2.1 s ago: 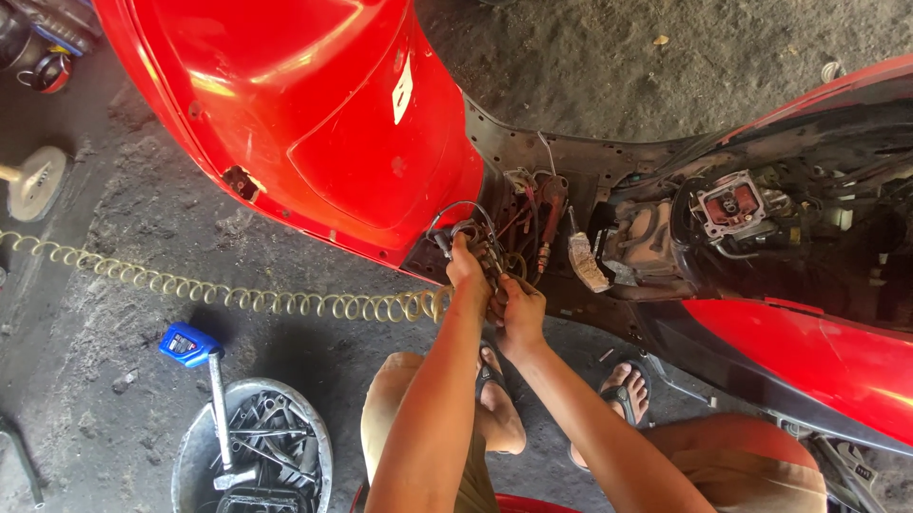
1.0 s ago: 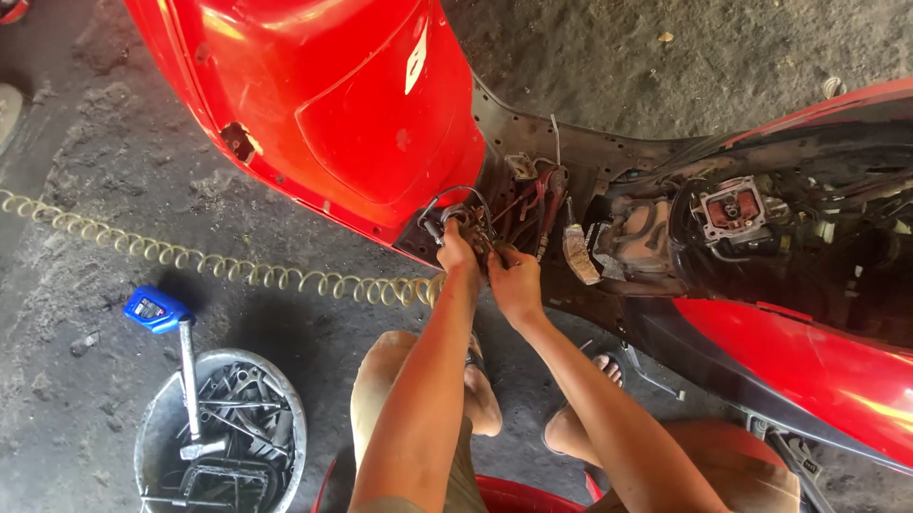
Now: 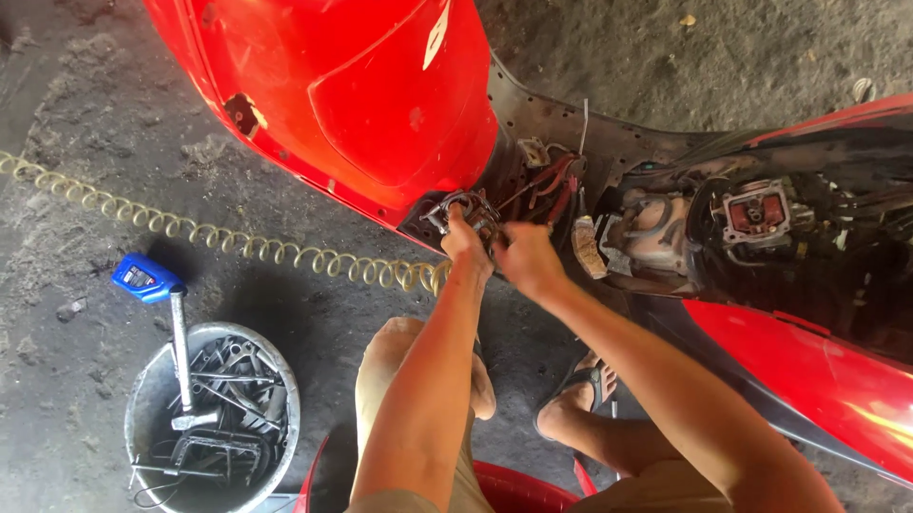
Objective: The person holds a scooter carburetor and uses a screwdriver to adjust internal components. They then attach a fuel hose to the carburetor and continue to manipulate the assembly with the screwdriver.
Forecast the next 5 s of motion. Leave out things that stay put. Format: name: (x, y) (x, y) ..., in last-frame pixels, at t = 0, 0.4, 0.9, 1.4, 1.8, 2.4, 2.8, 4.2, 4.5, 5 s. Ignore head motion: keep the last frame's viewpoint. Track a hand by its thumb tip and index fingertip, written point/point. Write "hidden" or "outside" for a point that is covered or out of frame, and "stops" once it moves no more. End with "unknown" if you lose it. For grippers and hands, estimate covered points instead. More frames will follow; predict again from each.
metal T-handle screwdriver: (516, 246) (519, 257) (522, 272) (506, 260) (501, 252) (494, 252) hidden (494, 277) (494, 278) (494, 270)
left hand: (453, 204)/(474, 215) (451, 205)/(475, 215) (465, 205)/(480, 211) (464, 207)/(479, 206) (457, 202)/(478, 205) (459, 204)/(478, 209) (457, 200)/(475, 205) (459, 200)/(477, 200) (461, 199)/(482, 195) (455, 200)/(473, 204)
right hand: (495, 241)/(499, 244) (518, 246)/(516, 234) (514, 265)/(512, 259) (495, 257)/(491, 255) (491, 251)/(481, 252) (485, 250)/(486, 255) (490, 265)/(491, 263) (487, 273)/(483, 273) stops

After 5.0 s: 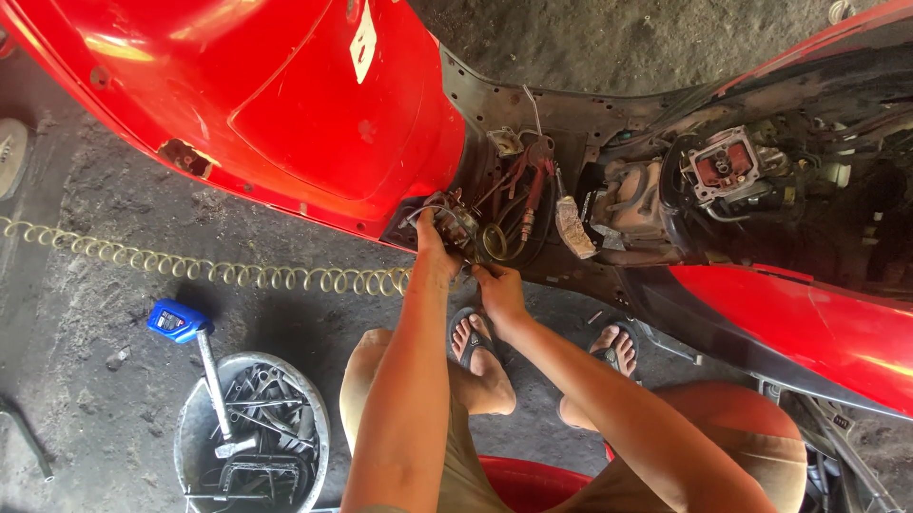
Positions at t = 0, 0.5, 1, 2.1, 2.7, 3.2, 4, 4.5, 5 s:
metal carburetor with black hose: (454, 225) (452, 225) (448, 226) (449, 227) (448, 231) (446, 225) (469, 236) stops
metal T-handle screwdriver: (484, 268) (478, 265) hidden hidden (481, 255) (513, 237) (507, 246) stops
left hand: (433, 205)/(452, 205) (432, 203)/(453, 200) (426, 207)/(448, 197) (423, 204)/(447, 196) (426, 208)/(441, 214) (429, 198)/(446, 198) (451, 264)/(486, 208) (463, 256)/(477, 214) (461, 256)/(475, 216)
right hand: (476, 267)/(468, 274) (472, 268)/(476, 270) (471, 278)/(477, 275) (468, 280)/(475, 275) (476, 281)/(478, 275) (509, 239)/(511, 241) (493, 255)/(494, 257) (500, 252)/(497, 253) (499, 251)/(496, 254)

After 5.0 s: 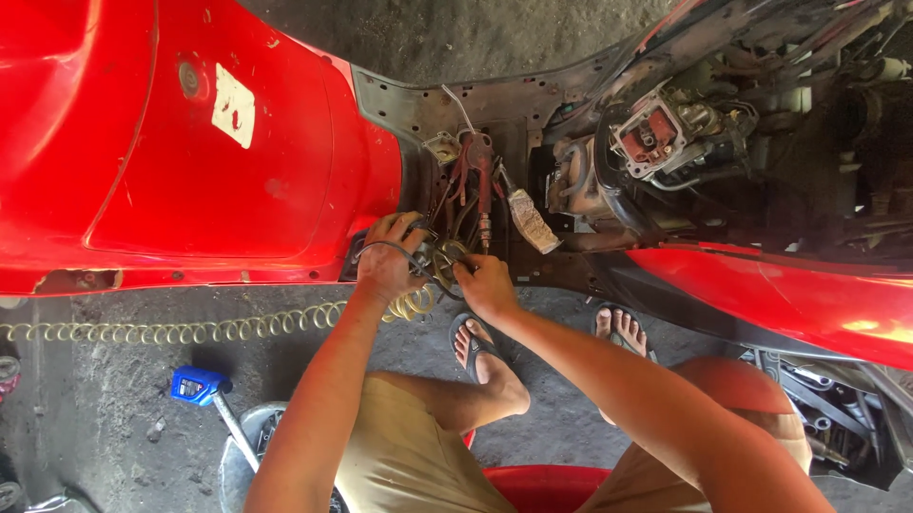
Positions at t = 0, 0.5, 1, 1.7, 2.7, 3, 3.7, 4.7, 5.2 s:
metal carburetor with black hose: (425, 254) (424, 254) (423, 252) (423, 251) (412, 255) (413, 254) (415, 253) (423, 253) (387, 234)
metal T-handle screwdriver: (464, 262) (463, 264) (461, 263) (461, 261) (457, 262) (460, 264) (462, 271) (479, 238) (499, 201)
left hand: (422, 275)/(423, 233) (423, 273)/(422, 232) (422, 273)/(423, 230) (420, 276)/(424, 232) (418, 268)/(417, 237) (421, 263)/(417, 235) (423, 260)/(421, 235) (436, 269)/(411, 221) (423, 253)/(389, 198)
right hand: (456, 264)/(457, 265) (456, 266)/(455, 267) (454, 266)/(453, 270) (453, 263)/(451, 266) (446, 264)/(441, 271) (447, 263)/(441, 271) (450, 271)/(450, 280) (467, 271)/(463, 265) (530, 203)/(527, 182)

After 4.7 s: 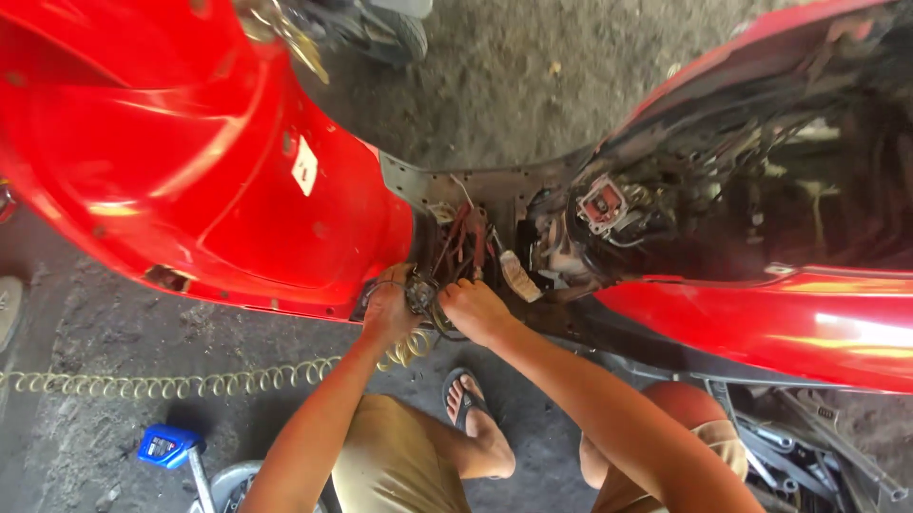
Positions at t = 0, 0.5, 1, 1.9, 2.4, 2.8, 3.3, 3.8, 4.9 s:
metal carburetor with black hose: (417, 294) (402, 264) (446, 311) (468, 310) (470, 304) stops
metal T-handle screwdriver: (477, 273) (506, 234) (524, 219) (499, 245) (483, 254) (485, 247) (484, 245) (477, 242) (484, 223)
left hand: (425, 309)/(410, 265) (430, 281)/(406, 236) (464, 336)/(454, 279) (485, 336)/(469, 280) (492, 325)/(469, 276) (492, 321)/(469, 268) (489, 327)/(471, 274) (490, 334)/(475, 269) (492, 336)/(483, 274)
right hand: (454, 310)/(451, 304) (529, 235)/(525, 225) (511, 240)/(503, 236) (488, 256)/(480, 247) (470, 270)/(468, 257) (465, 268)/(468, 252) (462, 268)/(463, 252) (464, 268)/(462, 249) (482, 257)/(473, 238)

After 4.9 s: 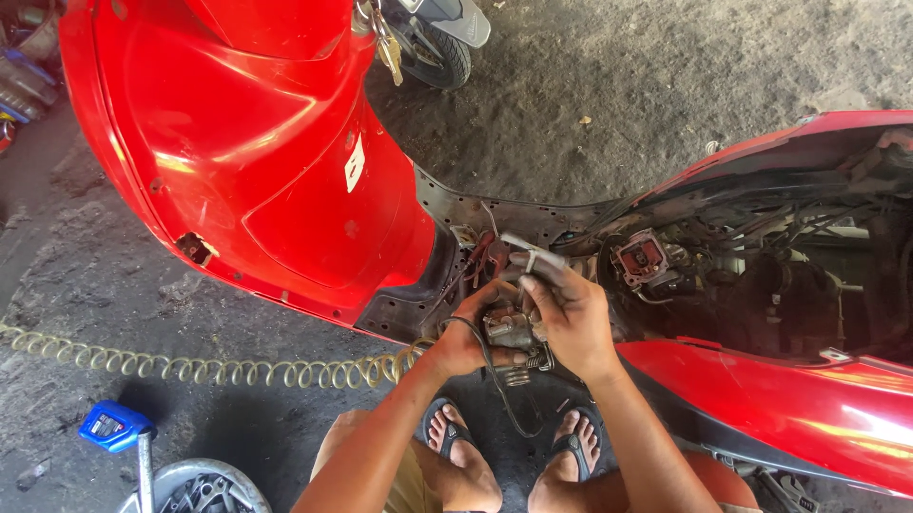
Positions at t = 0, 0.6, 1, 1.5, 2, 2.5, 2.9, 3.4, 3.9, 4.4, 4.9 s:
metal carburetor with black hose: (509, 332) (509, 331) (509, 331) (509, 332) (508, 328) (499, 311) (497, 310) (497, 310) (491, 304) (495, 311) (495, 312)
metal T-handle screwdriver: (532, 252) (536, 267) (526, 271) (541, 264) (558, 257) (546, 265) (537, 268) (518, 273) (538, 280) (524, 276) (530, 255)
left hand: (521, 365)/(520, 302) (520, 362)/(517, 292) (519, 362)/(517, 292) (520, 361)/(516, 288) (523, 357)/(522, 299) (511, 338)/(502, 282) (513, 339)/(502, 279) (517, 339)/(502, 276) (509, 325)/(492, 273) (516, 330)/(501, 278) (508, 306)/(497, 282)
right hand: (525, 285)/(519, 265) (516, 292)/(521, 274) (518, 290)/(521, 262) (515, 288)/(523, 267) (545, 276)/(539, 264) (532, 286)/(533, 280) (527, 290)/(528, 283) (519, 301)/(517, 283) (510, 304)/(510, 287) (512, 300)/(515, 280) (518, 291)/(516, 270)

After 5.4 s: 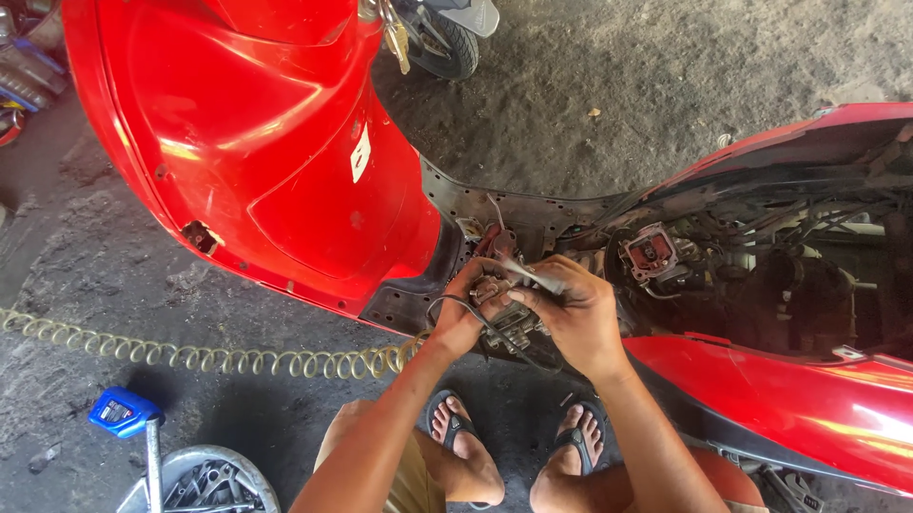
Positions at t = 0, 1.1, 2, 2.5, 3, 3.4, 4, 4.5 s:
metal carburetor with black hose: (501, 308) (493, 305) (489, 302) (489, 298) (491, 303) (488, 298) stops
metal T-handle screwdriver: (531, 276) (511, 282) (497, 295) (495, 289) (503, 273) (507, 276) (501, 291) (514, 270)
left hand: (508, 300)/(502, 275) (499, 297)/(497, 270) (505, 302)/(496, 276) (502, 292)/(496, 271) (502, 297)/(495, 267) (498, 297)/(492, 268) (493, 301)/(485, 260) (495, 293)/(485, 257)
right hand: (513, 295)/(517, 274) (497, 302)/(495, 290) (484, 312)/(493, 291) (486, 309)/(500, 293) (491, 304)/(484, 287) (484, 309)/(484, 290) (486, 313)/(489, 287) (502, 298)/(506, 285)

